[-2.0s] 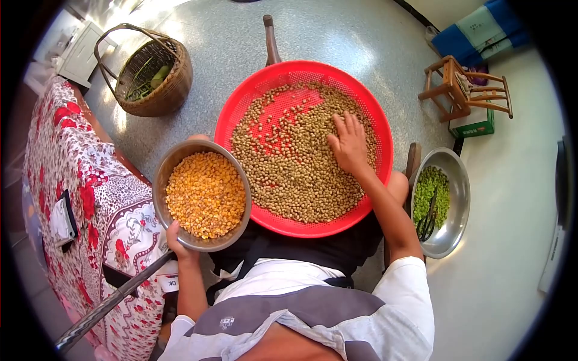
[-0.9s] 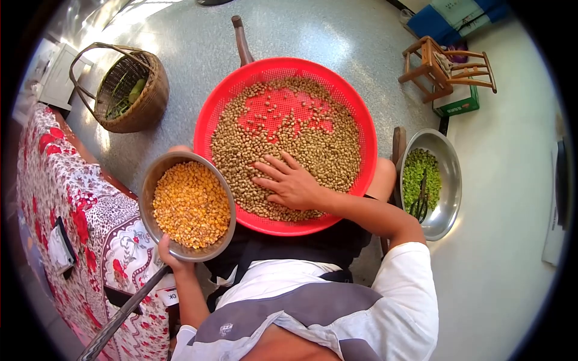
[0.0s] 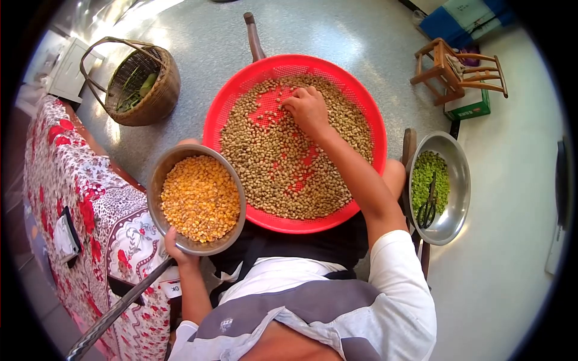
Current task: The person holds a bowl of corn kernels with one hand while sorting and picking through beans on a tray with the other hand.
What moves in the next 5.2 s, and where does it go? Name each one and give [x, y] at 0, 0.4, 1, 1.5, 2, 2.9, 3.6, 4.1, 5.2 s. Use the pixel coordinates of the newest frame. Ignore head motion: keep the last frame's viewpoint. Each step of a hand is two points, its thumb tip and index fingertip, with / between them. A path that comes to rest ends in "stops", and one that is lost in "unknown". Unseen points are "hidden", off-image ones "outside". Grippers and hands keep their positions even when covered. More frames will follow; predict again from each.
right hand: [288, 106]/[287, 106] [286, 99]/[286, 101] [222, 198]/[214, 194] [275, 215]/[261, 201] [285, 134]/[282, 112] [249, 156]/[245, 131] [270, 151]/[265, 128] [300, 196]/[290, 181] [334, 161]/[333, 147]

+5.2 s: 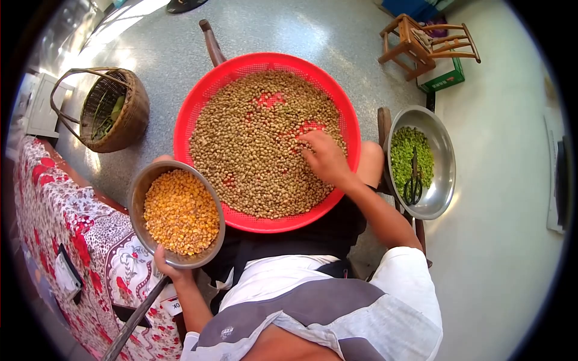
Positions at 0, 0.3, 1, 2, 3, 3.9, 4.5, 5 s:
pile of pale dried beans: [267, 145] [267, 145] [268, 145] [265, 148] [262, 155] [261, 159] [263, 159] [262, 164]
right hand: [306, 152]/[303, 139] [325, 120]/[329, 103] [251, 176]/[245, 152] [259, 89]/[263, 73] [284, 180]/[276, 166] [273, 196]/[259, 173] [250, 92]/[264, 74] [242, 188]/[228, 173]

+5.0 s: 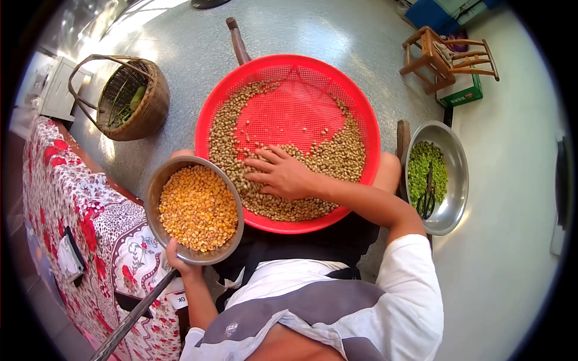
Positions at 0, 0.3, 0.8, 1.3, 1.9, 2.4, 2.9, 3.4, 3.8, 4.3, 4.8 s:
right hand: [261, 190]/[249, 173] [311, 198]/[301, 189] [325, 154]/[325, 137] [240, 97]/[248, 80] [248, 137]/[250, 133] [250, 124]/[252, 122] [220, 203]/[215, 204] [255, 130]/[257, 126] [256, 120]/[258, 120] [219, 172]/[209, 162] [219, 175]/[211, 154]

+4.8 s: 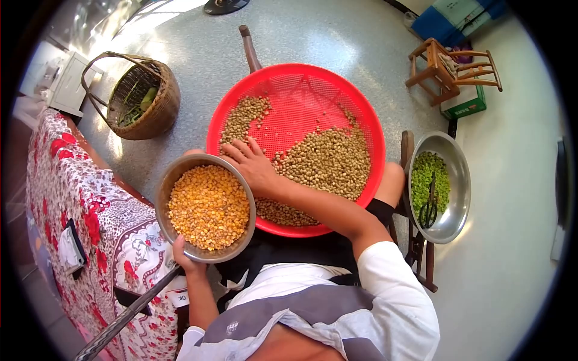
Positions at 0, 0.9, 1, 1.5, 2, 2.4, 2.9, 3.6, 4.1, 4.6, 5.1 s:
pile of pale dried beans: [296, 172] [289, 171] [291, 171] [291, 171] [294, 171] [297, 167] [295, 162] [299, 161] [301, 157] stops
right hand: [229, 176]/[222, 156] [268, 98]/[269, 97] [269, 93]/[271, 95] [219, 205]/[214, 201] [232, 177]/[226, 161] [284, 135]/[280, 120] [285, 222]/[267, 208] [292, 181]/[276, 172] [334, 156]/[330, 138] [316, 184]/[314, 180] [302, 193]/[300, 192]

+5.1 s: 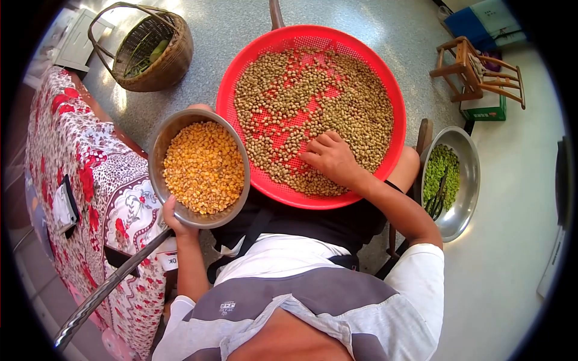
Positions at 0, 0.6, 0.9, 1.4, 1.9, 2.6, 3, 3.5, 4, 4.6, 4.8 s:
right hand: [311, 162]/[310, 161] [312, 144]/[314, 143] [233, 190]/[225, 184] [262, 110]/[262, 101] [287, 76]/[285, 66] [264, 89]/[264, 86] [262, 85]/[264, 85] [214, 160]/[211, 156] [221, 181]/[215, 175] [276, 74]/[276, 71] [274, 74]/[275, 70]

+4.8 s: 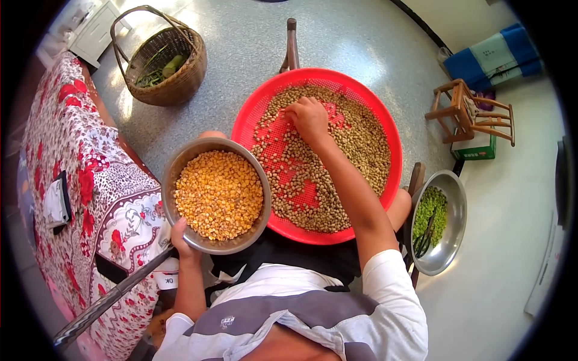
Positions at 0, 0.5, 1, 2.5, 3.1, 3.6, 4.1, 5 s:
right hand: [288, 113]/[290, 109] [307, 125]/[299, 125] [276, 172]/[272, 163] [301, 152]/[295, 136] [311, 174]/[306, 162] [253, 149]/[255, 125] [341, 187]/[338, 173] [319, 157]/[315, 139]

